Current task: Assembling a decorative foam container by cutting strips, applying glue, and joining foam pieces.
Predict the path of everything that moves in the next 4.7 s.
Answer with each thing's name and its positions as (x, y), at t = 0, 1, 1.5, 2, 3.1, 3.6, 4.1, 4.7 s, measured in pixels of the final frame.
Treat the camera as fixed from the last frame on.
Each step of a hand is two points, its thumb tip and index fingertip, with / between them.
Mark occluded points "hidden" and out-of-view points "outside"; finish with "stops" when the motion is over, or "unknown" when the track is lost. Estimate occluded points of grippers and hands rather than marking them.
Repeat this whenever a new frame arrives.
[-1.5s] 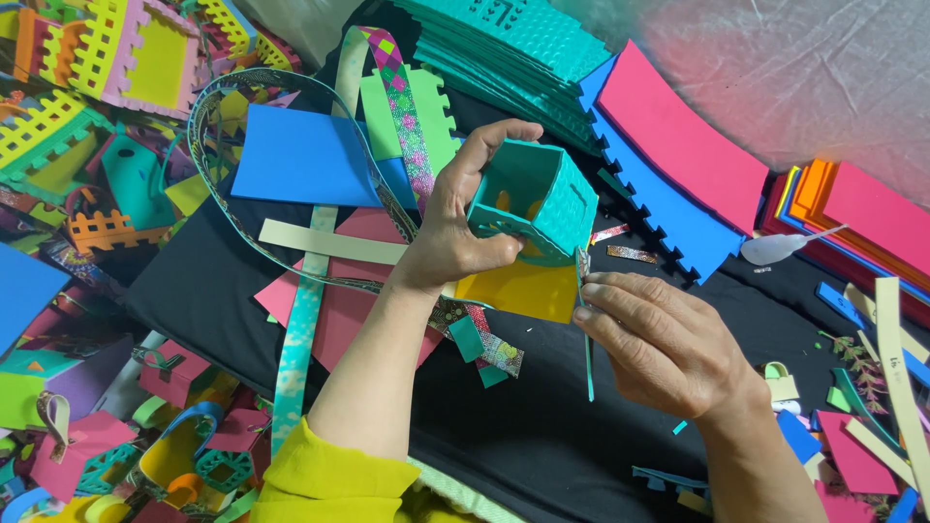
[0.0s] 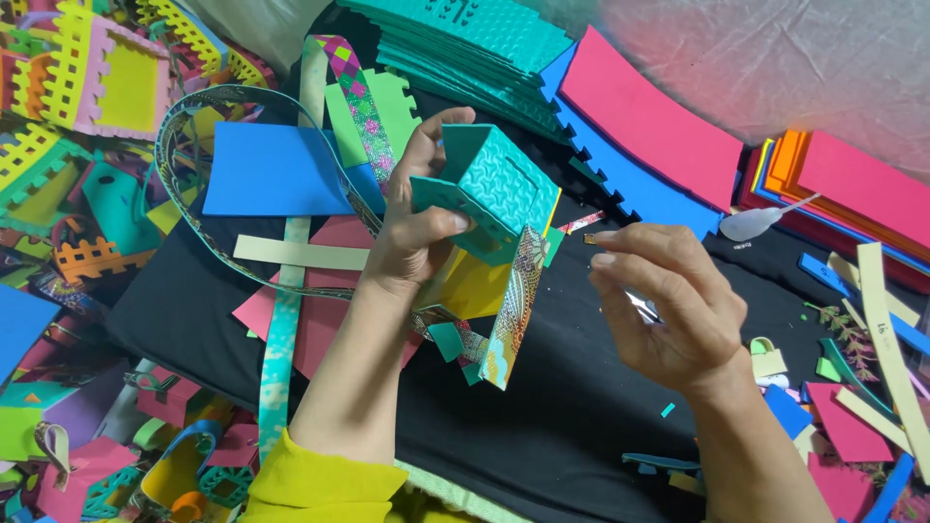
left hand: (460, 215)/(466, 118) (466, 228)/(478, 124) (468, 229)/(481, 127) (469, 231)/(484, 128) (475, 238)/(486, 132) (481, 231)/(491, 131) (495, 208)/(503, 144) (510, 216)/(512, 153)
right hand: (597, 269)/(605, 265) (595, 340)/(610, 305) (577, 334)/(586, 305) (565, 344)/(575, 310) (585, 347)/(579, 287) (588, 281)/(589, 262) (586, 270)/(601, 264) (597, 274)/(595, 264)

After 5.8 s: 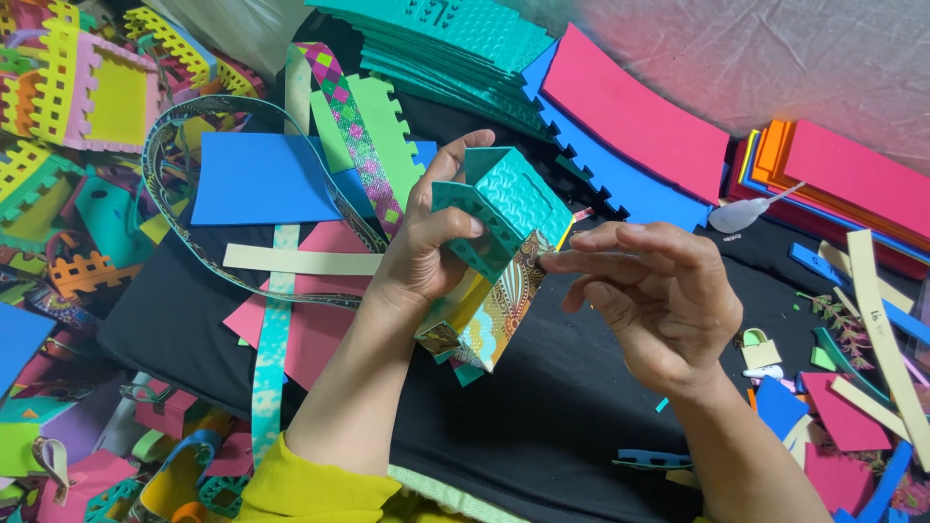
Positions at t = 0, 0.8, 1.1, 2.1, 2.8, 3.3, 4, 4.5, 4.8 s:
left hand: (476, 220)/(488, 137) (467, 225)/(486, 136) (471, 231)/(490, 137) (475, 247)/(475, 138) (476, 246)/(455, 130) (462, 208)/(465, 126) (489, 194)/(495, 155) (490, 203)/(503, 161) (500, 210)/(496, 159)
right hand: (595, 288)/(629, 242) (600, 264)/(609, 267) (594, 271)/(595, 273) (580, 253)/(550, 262) (601, 257)/(570, 225) (592, 265)/(569, 222) (623, 253)/(562, 229) (610, 267)/(589, 217) (589, 280)/(578, 238)

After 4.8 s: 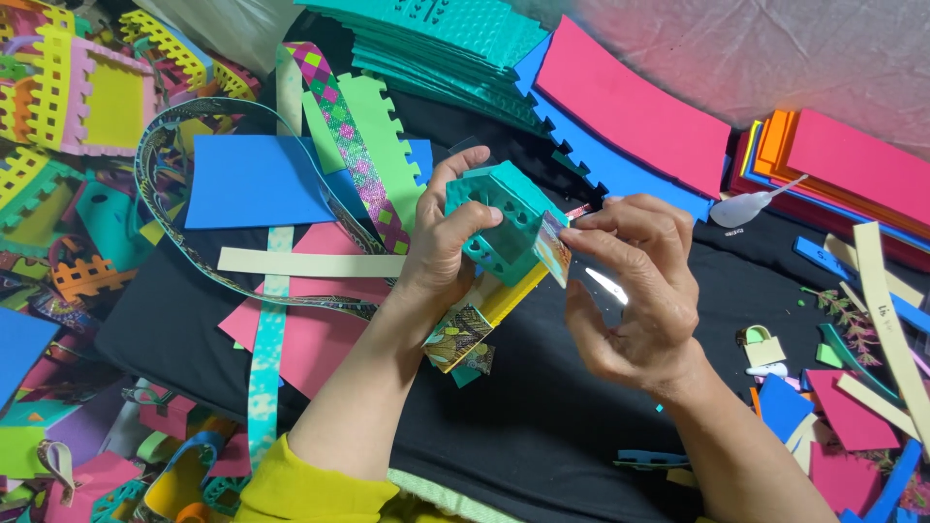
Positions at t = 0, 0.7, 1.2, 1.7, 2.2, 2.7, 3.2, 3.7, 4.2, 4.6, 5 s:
left hand: (494, 209)/(490, 156) (489, 206)/(469, 150) (482, 180)/(436, 148) (447, 182)/(470, 136) (538, 242)/(554, 209) (525, 228)/(545, 201) (526, 235)/(526, 189) (526, 241)/(539, 208) (527, 252)/(545, 228) (533, 245)/(544, 233) (531, 268)/(540, 238)
right hand: (583, 280)/(570, 238) (616, 256)/(577, 236) (544, 273)/(599, 159) (639, 268)/(613, 227) (660, 277)/(621, 241) (656, 272)/(618, 237) (612, 239)/(582, 221) (609, 249)/(592, 221) (609, 225)/(602, 218) stops

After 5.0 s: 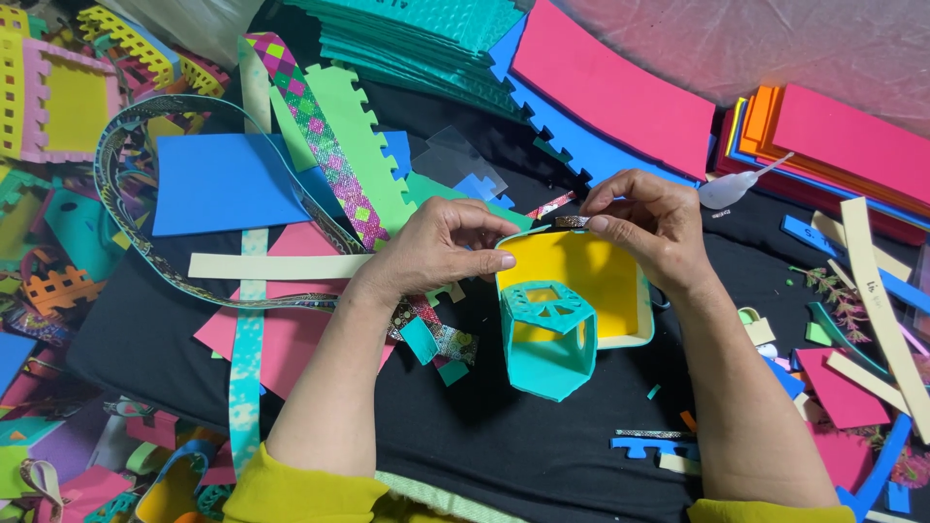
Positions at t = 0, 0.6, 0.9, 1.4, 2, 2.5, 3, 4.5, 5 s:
left hand: (513, 262)/(522, 230) (505, 282)/(519, 236) (498, 272)/(514, 225) (482, 243)/(491, 177) (475, 265)/(493, 218) (473, 256)/(489, 230) (476, 259)/(491, 231) (478, 266)/(490, 237) (478, 267)/(490, 237)
right hand: (590, 218)/(592, 209) (591, 224)/(598, 207) (607, 236)/(614, 211) (728, 217)/(756, 177) (681, 260)/(691, 207) (608, 265)/(603, 242) (585, 258)/(577, 244) (578, 269)/(564, 263) (578, 272)/(565, 269)

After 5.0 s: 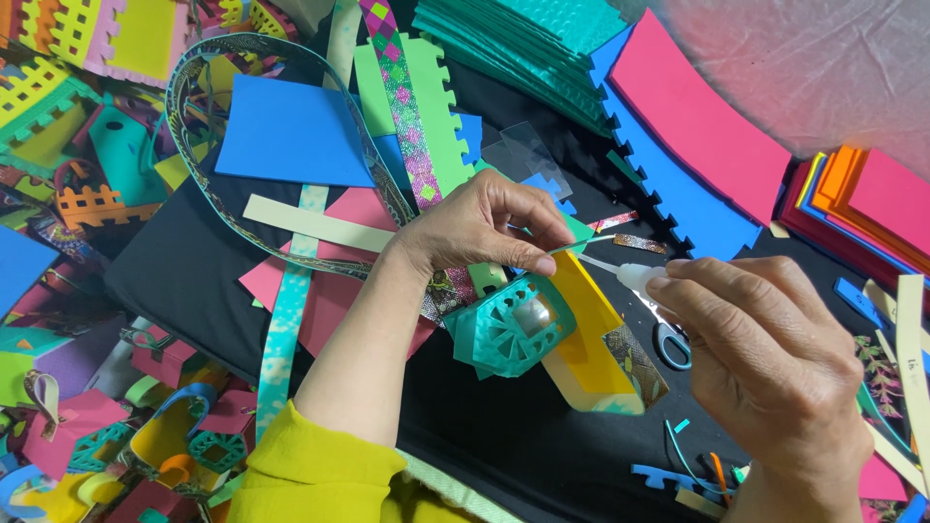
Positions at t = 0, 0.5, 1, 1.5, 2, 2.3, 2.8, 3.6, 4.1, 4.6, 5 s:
right hand: (678, 295)/(664, 289) (702, 286)/(683, 290) (694, 293)/(662, 291) (698, 298)/(657, 294) (703, 306)/(681, 308) (725, 305)/(697, 312) (721, 313)/(686, 314) (722, 346)/(677, 329) (715, 322)/(704, 324) (715, 337)/(694, 331) (718, 330)/(715, 319)

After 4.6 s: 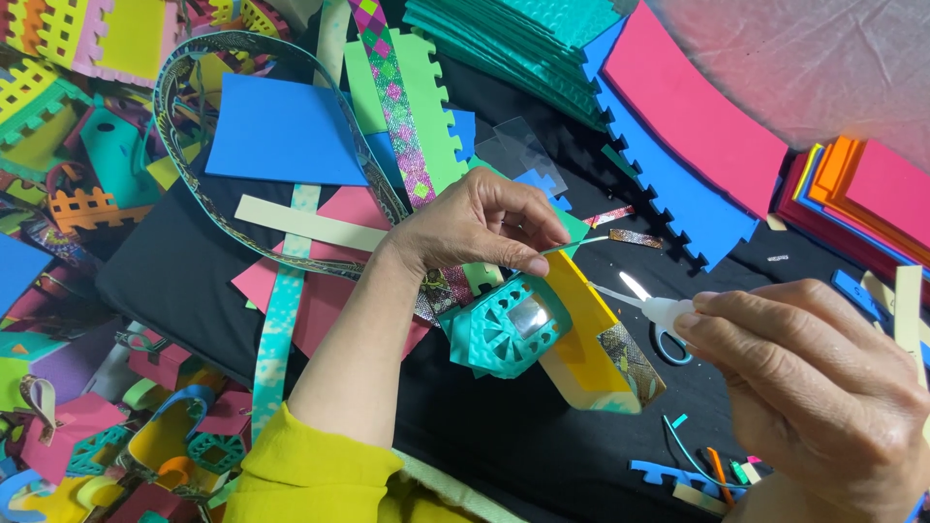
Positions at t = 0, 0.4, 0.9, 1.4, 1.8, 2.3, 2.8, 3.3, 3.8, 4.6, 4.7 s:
right hand: (709, 332)/(687, 326) (712, 325)/(709, 314) (706, 328)/(696, 323) (825, 218)/(844, 182) (746, 283)/(759, 274) (772, 300)/(780, 285) (765, 229)/(795, 227) (659, 280)/(650, 242) (606, 298)/(597, 272) (619, 274)/(606, 269) (620, 271)/(604, 265)

